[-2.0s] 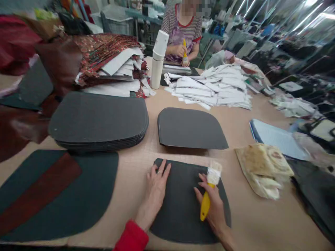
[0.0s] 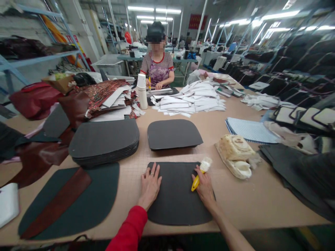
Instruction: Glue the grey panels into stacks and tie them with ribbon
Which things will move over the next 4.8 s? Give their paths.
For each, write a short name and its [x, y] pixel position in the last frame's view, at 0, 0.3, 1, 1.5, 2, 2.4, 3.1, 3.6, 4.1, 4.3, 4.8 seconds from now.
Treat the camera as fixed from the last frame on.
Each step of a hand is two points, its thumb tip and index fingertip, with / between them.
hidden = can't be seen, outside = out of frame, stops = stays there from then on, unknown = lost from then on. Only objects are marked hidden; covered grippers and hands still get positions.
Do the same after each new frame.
yellow-handled glue brush: [200, 174] [200, 174] [201, 178] [201, 178] [202, 177] [189, 188] [235, 191] [219, 181] [222, 184] [238, 179] [172, 126]
dark green panel with brown leather reverse: [76, 198] [76, 198] [76, 198] [82, 203] [81, 204] [48, 231] [180, 180] [177, 186] [177, 191] [180, 194] [183, 169]
left hand: [158, 176]/[159, 166] [162, 174]/[159, 166] [171, 180]/[165, 166] [75, 205]/[71, 195] [46, 207]/[56, 201] [29, 215]/[56, 192] [164, 173]/[160, 160] [149, 182]/[148, 170] [146, 180]/[144, 166] [152, 167]/[151, 157] [172, 147]/[175, 143]
right hand: [192, 176]/[194, 170] [192, 175]/[194, 170] [194, 180]/[195, 172] [194, 182]/[193, 174] [194, 182]/[195, 176] [176, 194]/[180, 181] [218, 192]/[222, 176] [210, 184]/[210, 174] [217, 184]/[215, 176] [226, 173]/[227, 162] [165, 127]/[165, 126]

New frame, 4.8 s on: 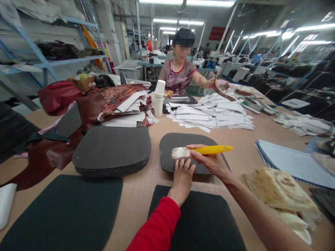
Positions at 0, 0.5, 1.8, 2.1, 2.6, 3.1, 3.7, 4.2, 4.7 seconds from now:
yellow-handled glue brush: [200, 151] [175, 147] [185, 124] [205, 125] [229, 130] [235, 143] [277, 199] [187, 171] [282, 187]
left hand: [191, 172]/[195, 166] [191, 171]/[194, 164] [192, 168]/[194, 165] [186, 169]/[194, 165] [182, 167]/[194, 164] [184, 166]/[193, 164] [187, 163]/[191, 157] [166, 154]/[172, 146] [177, 166]/[179, 151]
right hand: [191, 151]/[188, 148] [170, 149]/[169, 148] [182, 125]/[181, 125] [201, 125]/[200, 126] [223, 128]/[222, 130] [230, 140]/[228, 142] [261, 185]/[259, 181] [179, 169]/[178, 167] [264, 177]/[264, 178]

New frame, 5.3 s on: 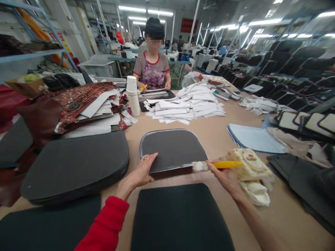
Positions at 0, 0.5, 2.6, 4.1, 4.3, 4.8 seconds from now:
yellow-handled glue brush: [216, 165] hidden [251, 246] [234, 231] [234, 230] [236, 232]
grey rounded panel: [173, 150] [172, 148] [184, 235] [179, 226] [179, 226] [179, 230]
left hand: [152, 179]/[158, 155] [149, 169]/[156, 156] [147, 247]/[123, 212] [148, 239]/[135, 206] [148, 239]/[135, 206] [144, 238]/[140, 209]

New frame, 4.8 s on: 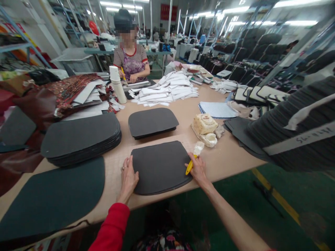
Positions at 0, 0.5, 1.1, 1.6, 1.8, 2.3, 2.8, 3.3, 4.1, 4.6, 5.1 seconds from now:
yellow-handled glue brush: [193, 159] [192, 162] [195, 163] [195, 160] [195, 159] [198, 164] [155, 152] [159, 156] [169, 157] [175, 158] [180, 159]
dark green panel with brown leather reverse: [57, 197] [57, 197] [57, 197] [57, 197] [57, 197] [57, 197] [57, 197] [57, 197] [68, 202] [60, 205] [144, 172]
grey rounded panel: [160, 167] [159, 168] [160, 163] [163, 158] [163, 158] [163, 167] stops
left hand: [136, 170]/[132, 156] [134, 172]/[142, 162] [170, 144]/[172, 142] [174, 142]/[175, 141] [174, 142]/[176, 140] [161, 159]/[164, 150] [133, 171]/[130, 163] [147, 164]/[146, 151] [100, 187]/[95, 179] [85, 183]/[81, 195] [155, 157]/[156, 162]
right hand: [188, 163]/[188, 154] [187, 163]/[186, 157] [187, 166]/[187, 158] [187, 162]/[187, 157] [188, 161]/[187, 157] [184, 169]/[184, 164] [150, 157]/[149, 153] [154, 162]/[152, 157] unknown

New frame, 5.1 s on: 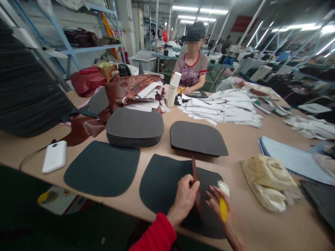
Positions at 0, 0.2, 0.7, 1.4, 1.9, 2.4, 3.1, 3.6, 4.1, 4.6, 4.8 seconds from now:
yellow-handled glue brush: [224, 201] [225, 202] [237, 199] [269, 219] [214, 135] [182, 130] [182, 114] [186, 111] [193, 110] [224, 118] [235, 119]
dark green panel with brown leather reverse: [172, 185] [187, 189] [194, 191] [198, 170] stops
left hand: [198, 182]/[196, 189] [207, 196]/[210, 197] [184, 198]/[187, 188] [169, 194]/[175, 187] [198, 152]/[199, 143] [193, 149]/[196, 145] [196, 148]/[196, 141] [194, 146]/[197, 140] [193, 147]/[197, 141] [189, 148]/[197, 142] [190, 147]/[197, 141]
right hand: [210, 200]/[214, 189] [209, 200]/[218, 189] [222, 202]/[231, 187] [261, 213]/[255, 200] [207, 132]/[202, 131] [176, 129]/[176, 131] [178, 112]/[180, 115] [183, 111]/[183, 111] [189, 112]/[188, 112] [220, 119]/[219, 119] [227, 118]/[226, 119]

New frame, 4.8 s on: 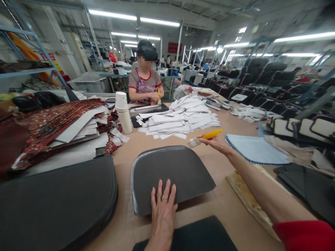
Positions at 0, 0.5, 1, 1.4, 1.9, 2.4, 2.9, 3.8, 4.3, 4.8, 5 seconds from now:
yellow-handled glue brush: [205, 137] [201, 138] [210, 150] [227, 171] [279, 223] [168, 228] [165, 231] [267, 200] [253, 186] [225, 162] [214, 155]
left hand: [168, 201]/[175, 186] [166, 200]/[175, 186] [166, 199]/[175, 185] [168, 198]/[175, 185] [166, 195]/[166, 180] [141, 191]/[142, 177] [141, 191]/[143, 177] [142, 191]/[145, 177] [173, 204]/[176, 182] [173, 201]/[178, 194] [173, 200]/[177, 193]
right hand: [197, 139]/[196, 138] [195, 138]/[194, 138] [205, 149]/[204, 149] [219, 167]/[217, 167] [257, 206]/[252, 199] [154, 230]/[156, 221] [154, 231]/[153, 227] [250, 193]/[249, 191] [243, 182]/[240, 179] [218, 159]/[215, 156] [209, 153]/[207, 151]

